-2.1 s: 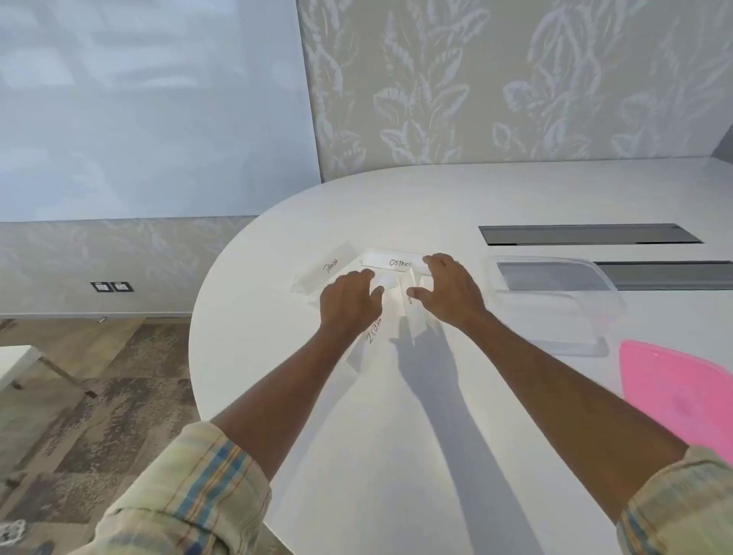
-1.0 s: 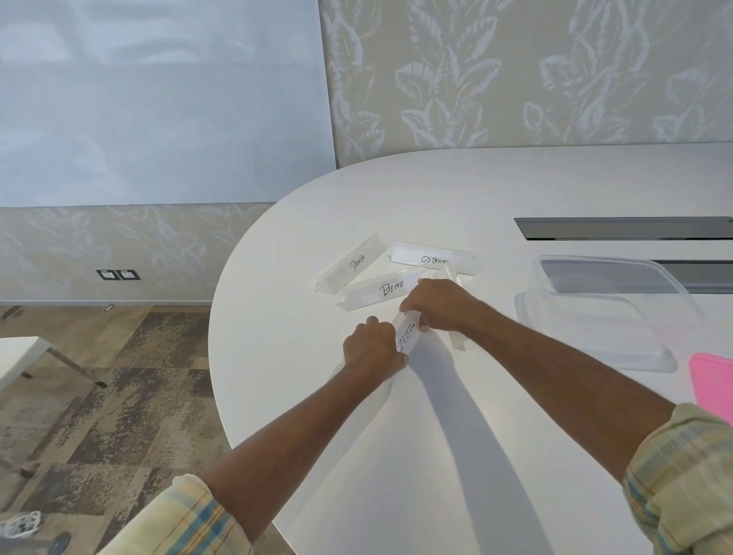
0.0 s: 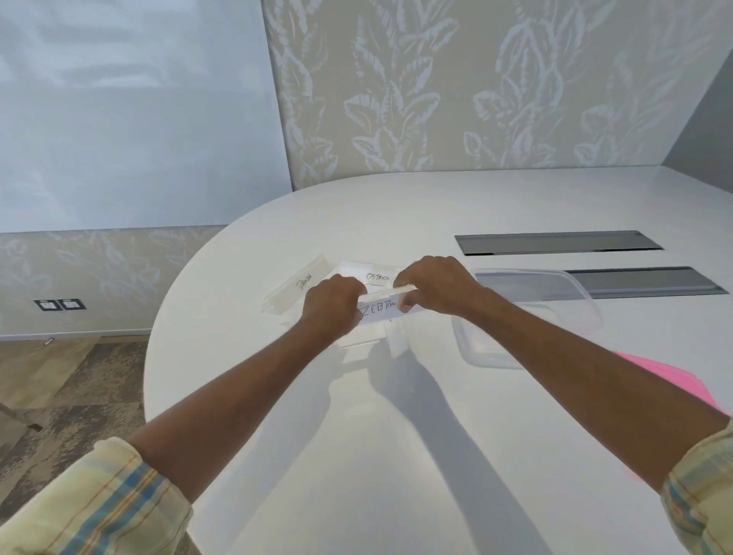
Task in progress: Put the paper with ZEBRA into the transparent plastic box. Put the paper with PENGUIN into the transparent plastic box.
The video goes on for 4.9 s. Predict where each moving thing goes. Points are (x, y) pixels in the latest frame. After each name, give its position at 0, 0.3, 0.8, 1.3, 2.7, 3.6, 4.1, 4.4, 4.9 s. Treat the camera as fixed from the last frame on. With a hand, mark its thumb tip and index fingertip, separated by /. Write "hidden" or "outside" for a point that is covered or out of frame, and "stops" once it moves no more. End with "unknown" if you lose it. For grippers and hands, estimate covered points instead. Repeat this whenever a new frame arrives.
ZEBRA paper label: (380, 306) (451, 277) (527, 270) (529, 293) (512, 313) stops
PENGUIN paper label: (395, 334) (395, 334) (395, 334) (395, 334) (395, 334) (399, 317) (396, 313) (406, 315) (413, 316)
left hand: (355, 307)/(365, 296) (420, 278)/(428, 270) (496, 270)/(505, 253) (504, 291)/(510, 273) (508, 277)/(506, 263) (378, 302)/(405, 291) (380, 311)/(400, 301) (389, 316)/(403, 304) (388, 298)/(406, 302)
right hand: (408, 305)/(404, 290) (478, 280)/(472, 266) (551, 276)/(547, 261) (554, 298)/(550, 284) (543, 288)/(539, 285) (395, 322)/(409, 322) (391, 332)/(406, 326) (418, 334)/(421, 327) (435, 335)/(437, 326)

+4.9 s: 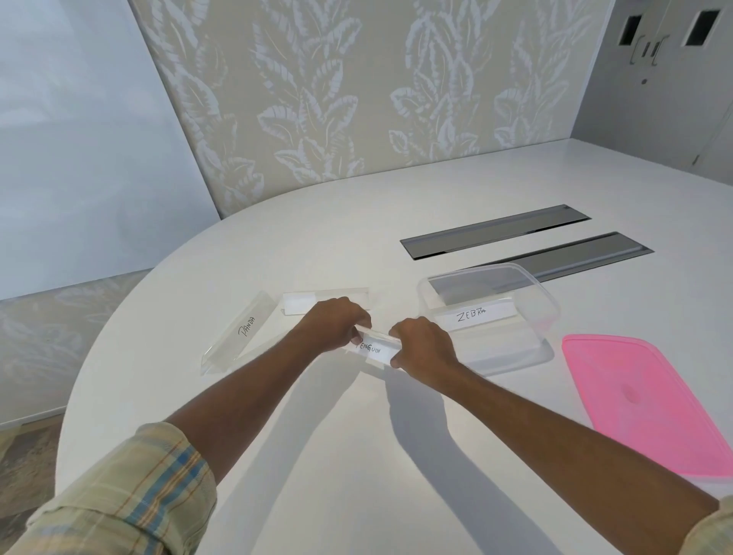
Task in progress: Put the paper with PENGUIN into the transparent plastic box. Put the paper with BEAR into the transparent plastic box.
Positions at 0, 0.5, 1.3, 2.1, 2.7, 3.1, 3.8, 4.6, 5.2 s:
PENGUIN paper label: (373, 348) (366, 342) (461, 289) (492, 311) (487, 338) stops
left hand: (343, 330)/(363, 329) (326, 342)/(357, 322) (415, 294)/(437, 280) (459, 316)/(468, 295) (454, 331)/(456, 325) (453, 332)/(460, 326) (389, 292)/(394, 284) (253, 353)/(246, 333) (254, 371)/(257, 356)
right hand: (401, 361)/(401, 351) (405, 351)/(399, 333) (503, 294)/(483, 275) (529, 316)/(507, 300) (519, 327)/(502, 315) (520, 321)/(501, 316) (462, 284)/(459, 277) (311, 323)/(305, 306) (312, 332)/(298, 331)

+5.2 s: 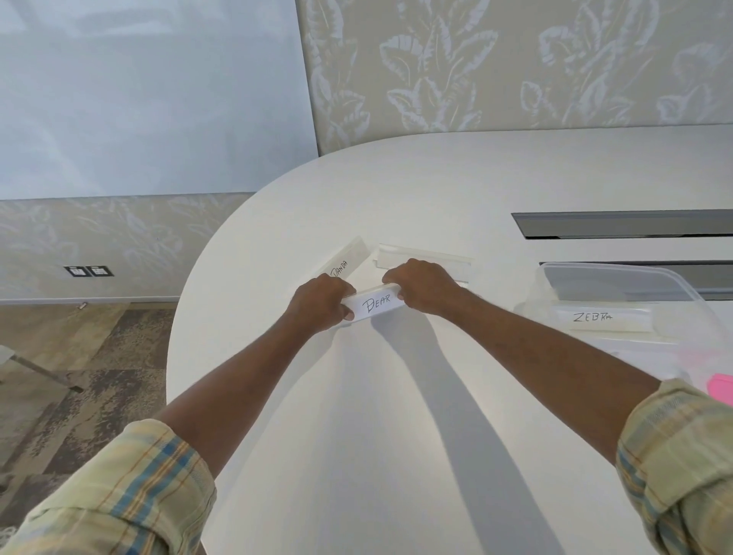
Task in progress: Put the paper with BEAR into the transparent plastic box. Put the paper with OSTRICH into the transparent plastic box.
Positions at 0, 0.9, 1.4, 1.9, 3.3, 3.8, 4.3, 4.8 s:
BEAR paper label: (372, 303) (409, 294) (497, 278) (596, 274) (603, 316) stops
left hand: (344, 316)/(348, 301) (367, 295)/(386, 276) (452, 280)/(467, 257) (548, 273)/(562, 250) (563, 311)/(570, 294) (586, 274)/(583, 270) (485, 258)/(480, 251) (396, 262)/(398, 242)
right hand: (408, 292)/(392, 287) (453, 283)/(432, 270) (546, 264)/(520, 251) (668, 264)/(631, 250) (644, 313)/(626, 299) (639, 300)/(629, 287) (574, 259)/(569, 251) (478, 260)/(480, 241)

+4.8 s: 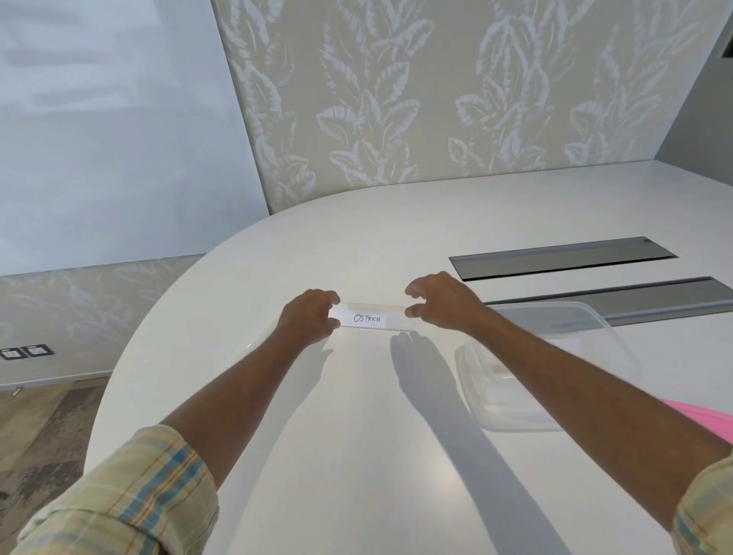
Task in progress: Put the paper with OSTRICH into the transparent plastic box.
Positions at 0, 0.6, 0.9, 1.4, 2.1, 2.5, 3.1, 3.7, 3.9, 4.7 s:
OSTRICH paper label: (368, 317) (367, 317) (366, 317) (369, 313) (456, 303) (545, 324) (567, 369) (554, 384) (557, 386) (556, 390)
left hand: (334, 320)/(336, 299) (337, 322)/(345, 299) (332, 322)/(345, 311) (328, 317)/(341, 309) (415, 306)/(427, 281) (502, 328)/(506, 301) (521, 375)/(519, 349) (508, 379)/(513, 360) (523, 368)/(518, 350) (385, 310)/(368, 327)
right hand: (410, 312)/(411, 293) (395, 323)/(397, 306) (394, 322)/(392, 306) (400, 317)/(393, 301) (501, 315)/(487, 293) (592, 339)/(572, 316) (604, 374)/(582, 346) (590, 379)/(572, 361) (580, 376)/(569, 357) (456, 315)/(458, 307)

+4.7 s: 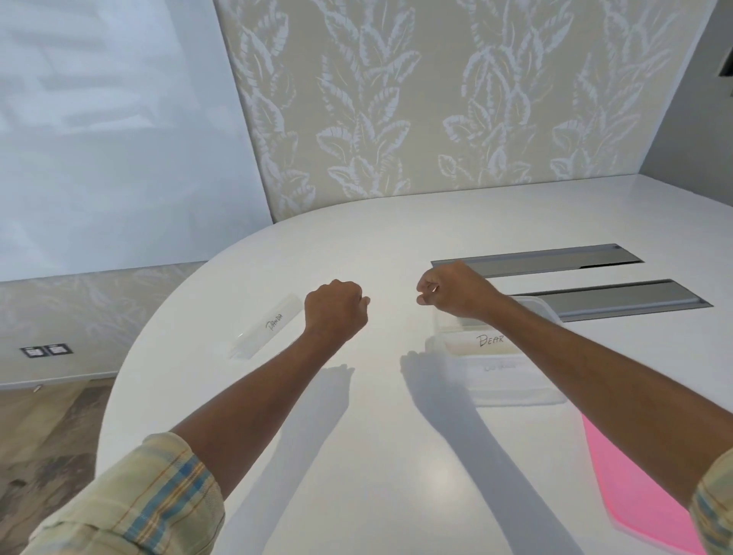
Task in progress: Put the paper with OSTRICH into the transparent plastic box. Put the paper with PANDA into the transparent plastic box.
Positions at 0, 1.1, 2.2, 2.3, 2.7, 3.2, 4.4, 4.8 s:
PANDA paper label: (269, 325) (273, 324) (278, 328) (280, 327) (291, 321) (326, 306) (507, 316) (494, 333)
left hand: (357, 298)/(342, 312) (263, 333)/(241, 327) (255, 339)/(250, 333) (255, 339)/(251, 333) (259, 329)/(262, 323) (294, 311)/(302, 301) (478, 322)/(479, 303) (466, 340)/(467, 319)
right hand: (417, 302)/(420, 296) (294, 323)/(285, 291) (300, 317)/(293, 310) (302, 318)/(294, 310) (316, 318)/(309, 309) (359, 307)/(350, 296) (544, 323)/(532, 304) (527, 338)/(514, 318)

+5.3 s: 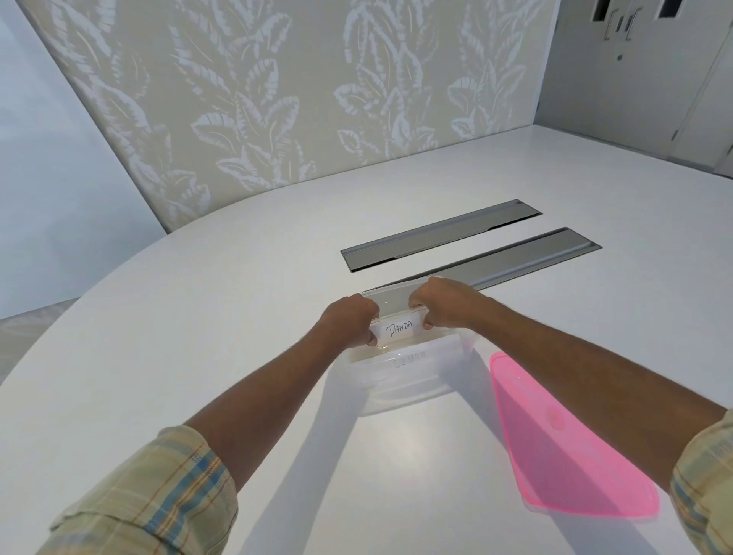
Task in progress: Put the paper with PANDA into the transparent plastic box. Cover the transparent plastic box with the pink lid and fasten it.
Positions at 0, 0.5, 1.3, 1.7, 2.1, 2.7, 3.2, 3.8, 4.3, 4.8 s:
PANDA paper label: (399, 327) (400, 332) (404, 343) (404, 343) (404, 343) (404, 343) hidden hidden hidden hidden
pink plastic lid: (562, 428) (562, 428) (562, 428) (562, 429) (559, 421) (523, 372) (449, 328) (407, 308) (400, 308) (406, 317)
left hand: (372, 340)/(371, 314) (433, 318)/(431, 301) (578, 534)/(566, 488) (553, 509)/(563, 512) (530, 490)/(548, 492) (441, 400)/(458, 400) (369, 362)/(373, 364) (330, 338)/(330, 340) (332, 335)/(332, 345) (336, 345)/(337, 354)
right hand: (429, 325)/(417, 307) (439, 292)/(432, 285) (570, 428)/(572, 423) (605, 451)/(600, 439) (665, 451)/(616, 412) (592, 404)/(588, 377) (532, 349)/(535, 335) (472, 301)/(475, 294) (458, 295)/(461, 287) (465, 308)/(466, 295)

